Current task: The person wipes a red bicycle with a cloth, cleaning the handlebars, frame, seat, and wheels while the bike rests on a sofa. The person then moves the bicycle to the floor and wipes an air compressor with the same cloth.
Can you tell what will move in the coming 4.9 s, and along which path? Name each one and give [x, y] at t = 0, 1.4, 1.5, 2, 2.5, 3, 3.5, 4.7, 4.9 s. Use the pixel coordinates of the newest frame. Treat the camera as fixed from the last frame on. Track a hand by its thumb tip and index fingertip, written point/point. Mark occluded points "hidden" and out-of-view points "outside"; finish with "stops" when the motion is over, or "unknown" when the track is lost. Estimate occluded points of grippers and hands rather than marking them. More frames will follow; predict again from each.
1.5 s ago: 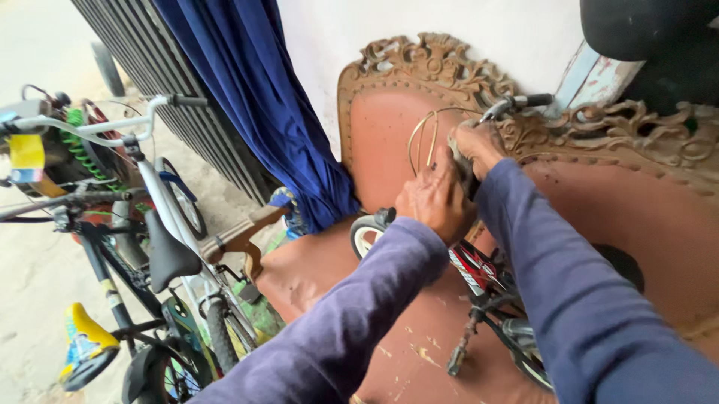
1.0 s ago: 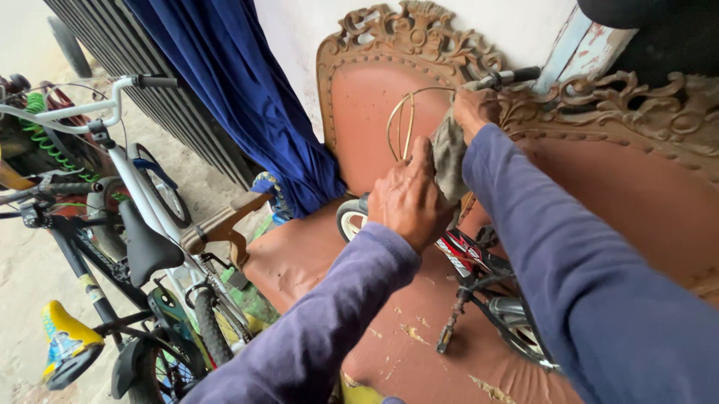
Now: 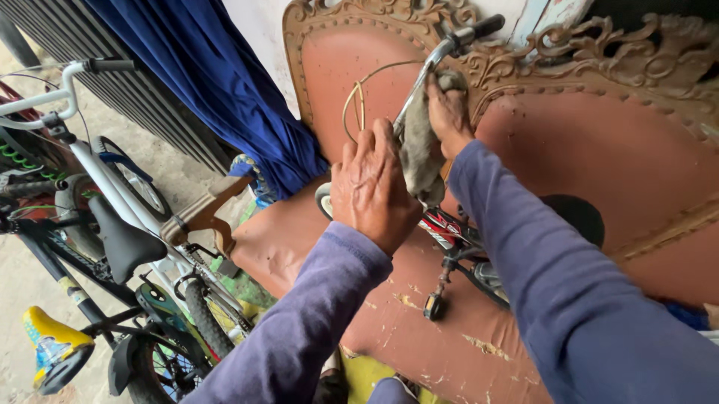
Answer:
beige cleaning cloth: [421, 144] [425, 177] [424, 179] [437, 204] [442, 204] [421, 200] [436, 208] [424, 225] [442, 228]
small red bicycle: [443, 229] [473, 245] [465, 244] [482, 251] [486, 249] [478, 239] [450, 234] [478, 241] [495, 247]
left hand: [423, 186]/[388, 141] [423, 194]/[407, 153] [426, 201]/[403, 155] [411, 185]/[401, 152] [421, 180]/[398, 150] [402, 185]/[399, 150] [411, 176]/[401, 143] [402, 178]/[401, 149] [418, 180]/[404, 148]
right hand: [431, 73]/[420, 97] [395, 209]/[399, 194] [385, 206]/[394, 197] [426, 219]/[433, 207] [432, 227]/[440, 216] [408, 189]/[414, 186] [377, 189]/[385, 169] [420, 212]/[424, 193] [440, 231]/[452, 212]

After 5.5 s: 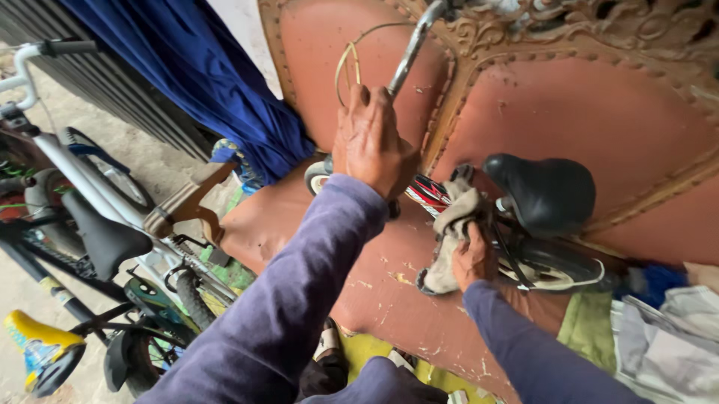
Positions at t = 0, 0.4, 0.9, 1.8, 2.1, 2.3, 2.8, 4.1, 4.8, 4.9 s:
beige cleaning cloth: [452, 233] [476, 298] [469, 261] [444, 239] [437, 241] [429, 231] [405, 217] [456, 237] [465, 243] [479, 243]
small red bicycle: [427, 195] [439, 200] [441, 196] [441, 192] [443, 191] [440, 191] [441, 188] [441, 196] [437, 173] [437, 173]
left hand: [394, 136]/[386, 109] [402, 141]/[391, 113] [407, 138]/[397, 108] [412, 132]/[394, 105] [399, 135]/[399, 100] [401, 133]/[397, 104] [402, 135]/[399, 103] [422, 135]/[413, 109] [482, 187]/[479, 149] [514, 199]/[509, 157]
right hand: [463, 241]/[469, 223] [508, 272]/[524, 259] [495, 236]/[511, 229] [465, 211]/[481, 221] [462, 206]/[459, 211] [453, 206]/[457, 212] [430, 196]/[436, 204] [477, 221]/[485, 216] [496, 240]/[501, 244] [502, 239]/[517, 240]

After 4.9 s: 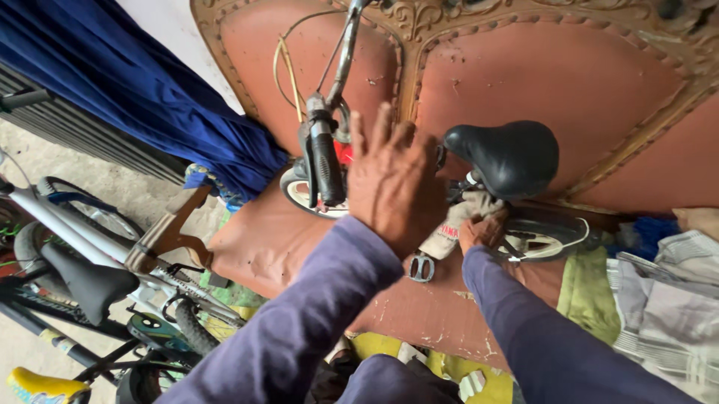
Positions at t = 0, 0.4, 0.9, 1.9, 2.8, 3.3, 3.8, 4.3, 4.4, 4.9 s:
beige cleaning cloth: [455, 224] [431, 246] [433, 249] [458, 249] [463, 248] [459, 249] [463, 250] [466, 245] [471, 254] [499, 262]
left hand: [441, 181]/[427, 140] [487, 183]/[509, 122] [475, 188]/[491, 148] [485, 189]/[495, 139] [477, 184]/[499, 137] [476, 194]/[499, 139] [473, 192]/[498, 137] [471, 185]/[501, 135] [468, 190]/[496, 138] [473, 188]/[504, 133]
right hand: [476, 215]/[492, 214] [462, 208]/[471, 197] [469, 215]/[476, 211] [486, 233]/[487, 238] [502, 233]/[503, 240] [501, 238]/[503, 245] [501, 241]/[506, 245] [506, 251]/[499, 252] [524, 261]/[515, 263] [547, 244]/[551, 246]

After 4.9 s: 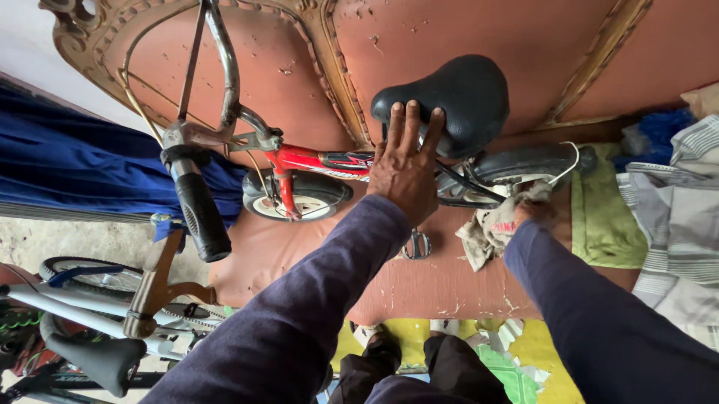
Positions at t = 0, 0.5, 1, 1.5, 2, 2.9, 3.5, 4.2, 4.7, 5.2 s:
beige cleaning cloth: [492, 228] [457, 223] [451, 232] [450, 233] [444, 239] [437, 234] [411, 222] [416, 222] [404, 227] [382, 235]
left hand: [424, 179]/[437, 110] [414, 171]/[436, 114] [417, 196]/[427, 127] [412, 235]/[395, 186] [399, 238]/[385, 208] [387, 207]/[383, 201] [392, 203]/[386, 199] [400, 196]/[386, 186] [375, 196]/[380, 196] [360, 203]/[357, 205]
right hand: [535, 196]/[541, 196] [470, 222]/[478, 219] [452, 223]/[458, 214] [454, 209]/[460, 203] [454, 218]/[456, 216] [442, 217]/[444, 209] [410, 204]/[410, 198] [403, 189]/[409, 187] [393, 205]/[393, 197] [388, 228]/[393, 217]

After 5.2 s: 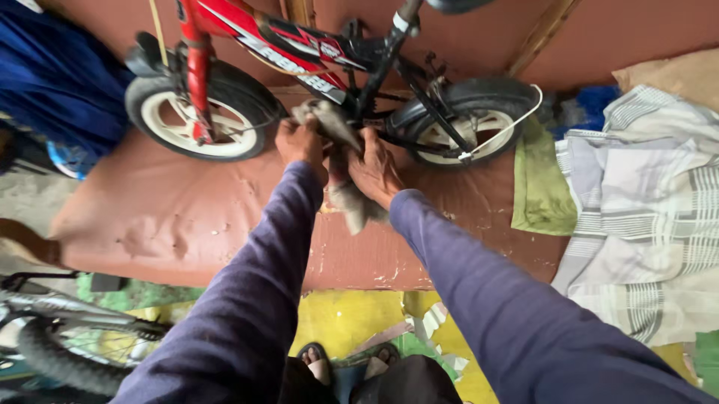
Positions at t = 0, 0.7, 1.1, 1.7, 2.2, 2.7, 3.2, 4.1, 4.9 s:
beige cleaning cloth: [340, 163] [269, 166] [280, 167] [286, 129] [352, 131] [313, 130] [340, 138] [417, 136] [479, 65]
left hand: [313, 117]/[308, 122] [209, 144]/[213, 150] [207, 154]/[215, 163] [257, 101]/[261, 107] [266, 86]/[269, 99] [278, 77]/[273, 79] [285, 90]/[291, 100] outside outside/[381, 10]
right hand: [350, 153]/[356, 141] [257, 114]/[271, 100] [288, 133]/[301, 130] [274, 65]/[294, 56] [372, 99]/[379, 90] [311, 93]/[307, 92] [360, 102]/[355, 86] [477, 104]/[480, 101] outside/[495, 11]

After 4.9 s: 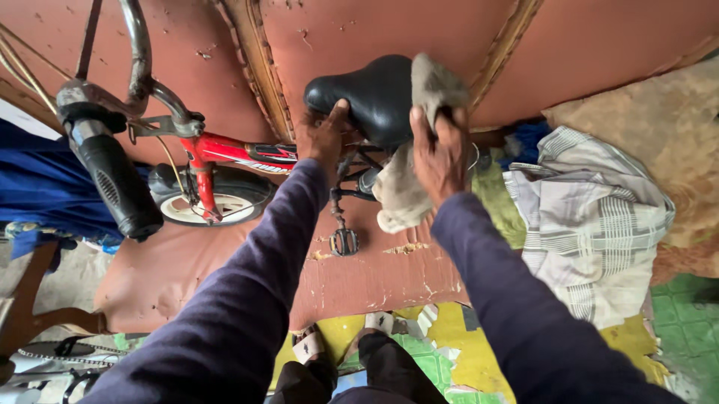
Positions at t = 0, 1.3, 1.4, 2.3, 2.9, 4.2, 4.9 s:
beige cleaning cloth: [413, 151] [422, 229] [424, 231] [400, 222] [375, 209] [341, 203] [317, 185]
left hand: [344, 103]/[340, 109] [351, 113]/[357, 129] [358, 115]/[362, 135] [357, 130]/[354, 136] [361, 137]/[352, 139] [325, 171]/[322, 173] [302, 182]/[281, 153]
right hand: [413, 112]/[421, 110] [457, 189]/[454, 196] [450, 195]/[452, 199] [419, 187]/[424, 184] [390, 182]/[391, 182] [353, 173]/[354, 169] [314, 179]/[316, 179]

